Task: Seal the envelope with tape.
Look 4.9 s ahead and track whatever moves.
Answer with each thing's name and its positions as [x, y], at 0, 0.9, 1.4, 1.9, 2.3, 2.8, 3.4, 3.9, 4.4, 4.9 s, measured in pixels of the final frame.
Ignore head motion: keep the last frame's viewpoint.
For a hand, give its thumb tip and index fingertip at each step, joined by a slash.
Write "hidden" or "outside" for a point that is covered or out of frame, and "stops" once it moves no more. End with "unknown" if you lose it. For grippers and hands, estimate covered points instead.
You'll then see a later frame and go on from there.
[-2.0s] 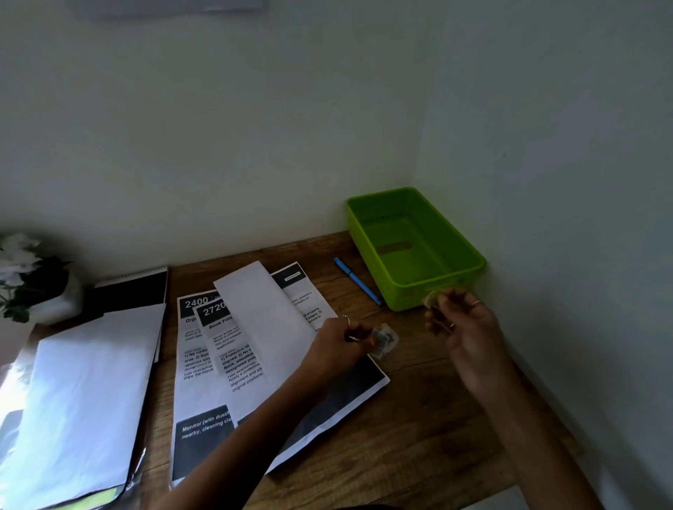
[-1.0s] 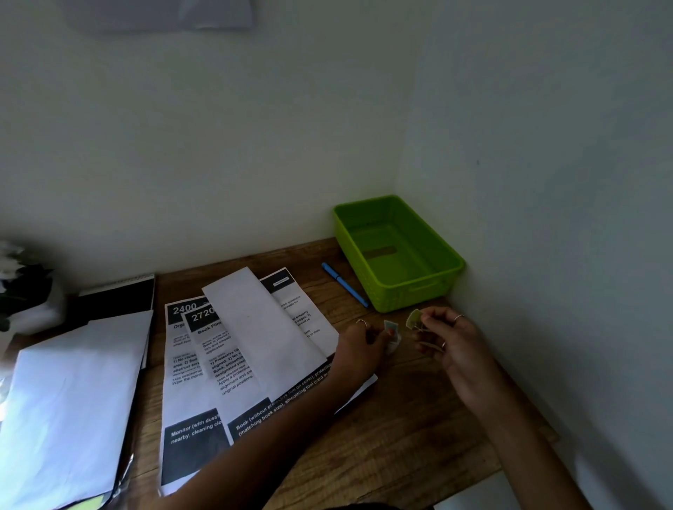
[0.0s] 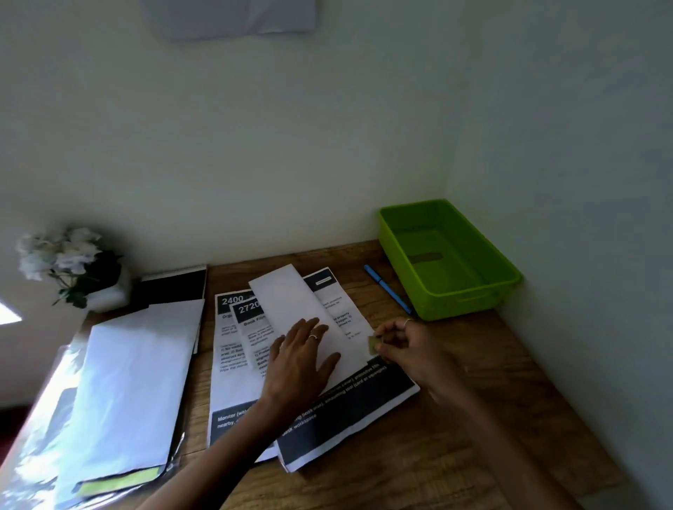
small green piece of tape: [373, 344] [338, 355] [338, 354] [340, 353] [340, 353] [340, 353] [339, 353] [339, 353] [365, 330] [393, 305]
left hand: [337, 350]/[326, 317] [338, 357]/[319, 322] [334, 355]/[318, 324] [335, 356]/[318, 323] [337, 354]/[319, 322] [339, 359]/[320, 323] [342, 357]/[320, 324] [334, 361]/[317, 328] [325, 356]/[316, 325] [325, 353]/[317, 325]
right hand: [372, 345]/[373, 334] [336, 353]/[330, 348] [338, 351]/[330, 343] [336, 351]/[333, 333] [337, 347]/[338, 327] [326, 348]/[342, 325] [338, 344]/[344, 333] [341, 346]/[348, 339] [336, 354]/[340, 332] [333, 350]/[323, 343]

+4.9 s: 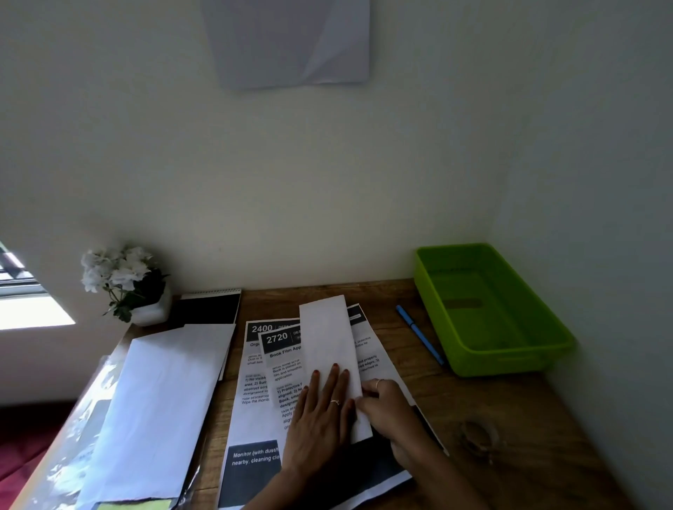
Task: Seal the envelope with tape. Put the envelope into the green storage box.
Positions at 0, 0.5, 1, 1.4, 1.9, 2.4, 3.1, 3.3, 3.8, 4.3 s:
small green piece of tape: [423, 356] [459, 331] [524, 346] stops
long white envelope: [331, 356] [429, 289] [487, 325] [481, 323] stops
printed sheet numbered 2720: [341, 408] [341, 408] [341, 408] [341, 408] [341, 393] [337, 395] [335, 408] [335, 409] stops
left hand: [348, 399]/[342, 366] [331, 363]/[315, 328] [324, 368]/[311, 334] [305, 364]/[286, 334] [293, 357]/[256, 320] [294, 364]/[255, 321] [306, 353]/[296, 328] [316, 369]/[306, 341] [308, 370]/[298, 338] [305, 373]/[276, 337]
right hand: [357, 397]/[346, 388] [460, 327]/[459, 306] [533, 330]/[526, 336] [479, 310]/[494, 293] [355, 326]/[357, 301] [338, 324]/[334, 306] [365, 361]/[352, 356] [344, 370]/[342, 352] [321, 367]/[324, 340] [345, 360]/[362, 330]

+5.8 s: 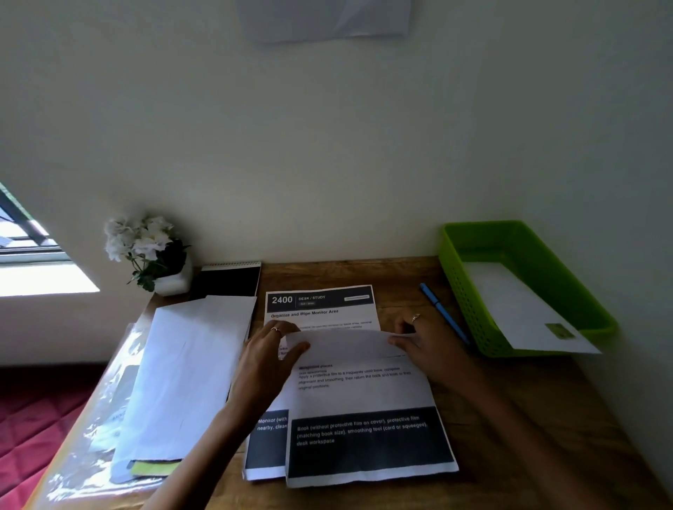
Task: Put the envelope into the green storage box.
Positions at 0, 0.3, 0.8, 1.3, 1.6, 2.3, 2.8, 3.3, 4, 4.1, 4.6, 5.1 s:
printed sheet numbered 2720: [363, 394] [361, 409] [357, 403] [347, 399] [346, 396] [356, 399] [364, 402] [360, 380] [368, 397] [369, 401] [367, 409] [362, 410]
left hand: [305, 345]/[297, 332] [317, 368]/[313, 358] [341, 396]/[334, 363] [332, 394]/[335, 349] [329, 395]/[325, 345] [329, 397]/[303, 337] [325, 370]/[317, 354] [326, 354]/[314, 347] [353, 394]/[358, 362] [352, 418]/[358, 369] [354, 435]/[356, 373] [351, 436]/[351, 373]
right hand: [389, 337]/[398, 341] [398, 363]/[397, 365] [388, 390]/[384, 380] [350, 380]/[347, 351] [356, 382]/[351, 352] [392, 373]/[416, 337] [384, 371]/[391, 333] [391, 338]/[386, 322] [405, 399]/[388, 388] [406, 403]/[388, 384] [372, 428]/[374, 379] [385, 424]/[377, 363]

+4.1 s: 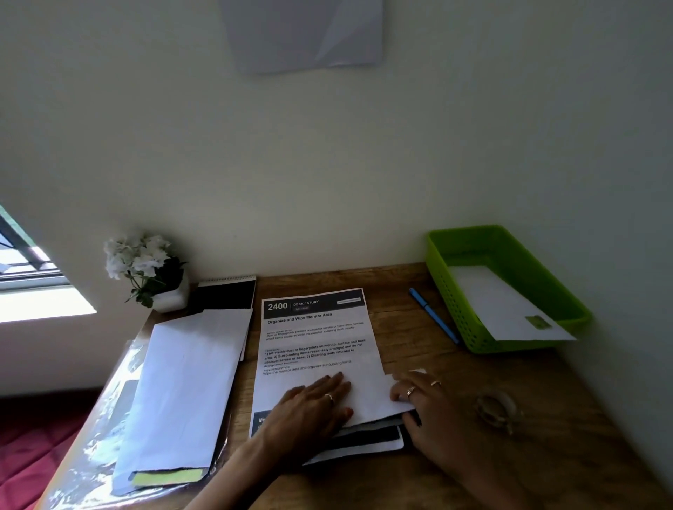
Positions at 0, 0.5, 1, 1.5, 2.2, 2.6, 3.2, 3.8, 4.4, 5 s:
printed sheet numbered 2720: [364, 400] [362, 407] [358, 408] [359, 405] [361, 403] [365, 402] [357, 399] [351, 351] [345, 360] [353, 352]
long white envelope with yellow flap strip: [196, 386] [196, 386] [196, 386] [196, 386] [196, 386] [196, 386] [196, 386] [196, 386] [201, 377] [269, 330]
left hand: [347, 414]/[353, 371] [350, 431]/[351, 375] [347, 432]/[346, 376] [348, 429]/[346, 375] [348, 424]/[346, 375] [342, 422]/[337, 388] [343, 412]/[329, 368] [252, 367]/[205, 337] [238, 378]/[178, 352] [300, 326]/[249, 313]
right hand: [400, 400]/[381, 383] [368, 426]/[368, 380] [379, 419]/[370, 364] [377, 400]/[396, 358] [369, 402]/[396, 340] [388, 382]/[402, 348] [388, 365]/[395, 355] [380, 354]/[382, 342] [375, 366]/[376, 355] [381, 364]/[383, 352]

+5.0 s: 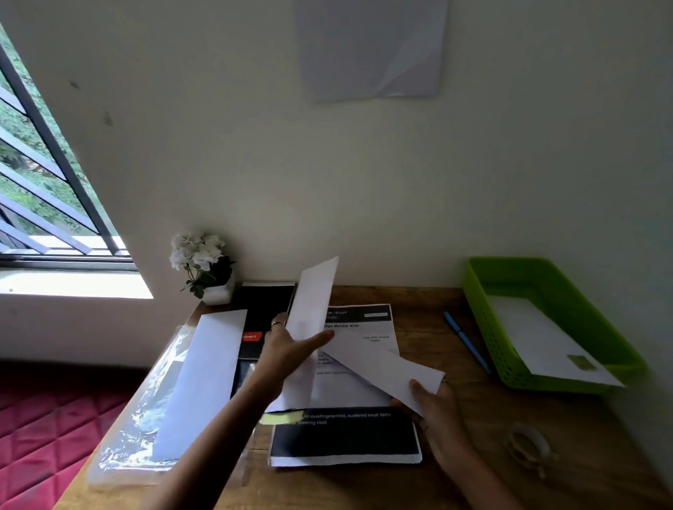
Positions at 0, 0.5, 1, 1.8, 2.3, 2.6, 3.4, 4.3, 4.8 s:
printed sheet numbered 2720: [381, 367] [401, 377] [403, 378] [390, 386] [382, 392] [386, 390] [373, 381] [421, 353] [397, 369]
long white envelope with yellow flap strip: [305, 331] [356, 361] [369, 353] [385, 320] [399, 290] [381, 300] [354, 295] [276, 301] [270, 299]
left hand: [334, 332]/[287, 314] [342, 331]/[325, 339] [341, 327]/[351, 336] unknown
right hand: [408, 382]/[411, 371] [403, 387]/[428, 352] [398, 391]/[418, 359] unknown

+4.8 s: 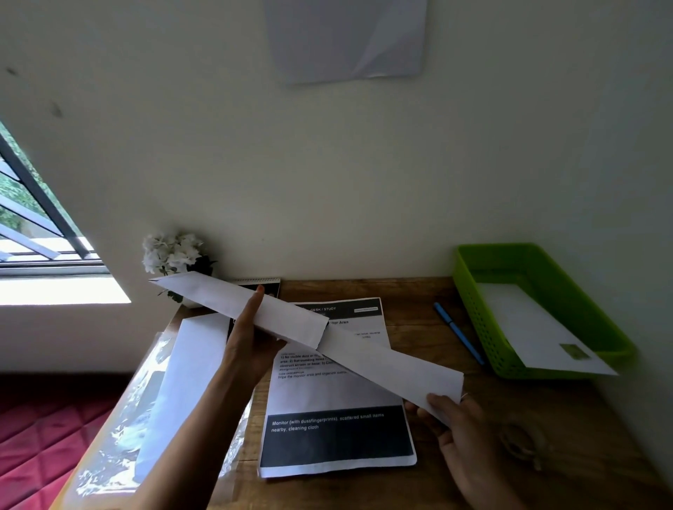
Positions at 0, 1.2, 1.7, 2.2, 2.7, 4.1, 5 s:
printed sheet numbered 2720: [389, 368] [374, 379] [368, 375] hidden hidden hidden hidden
long white envelope with yellow flap strip: [250, 307] [258, 310] [291, 321] [310, 334] [319, 337] [327, 346] [350, 330]
left hand: [267, 291]/[273, 299] [268, 293]/[276, 300] [303, 301]/[311, 309] [317, 309]/[323, 314] [320, 313]/[332, 320] [337, 354]/[343, 338] [322, 338]/[323, 310]
right hand: [425, 395]/[431, 383] [404, 405]/[402, 392] [376, 377]/[366, 387] [365, 381]/[352, 373] [352, 395]/[343, 396] [379, 407]/[377, 400] [378, 395]/[371, 362]

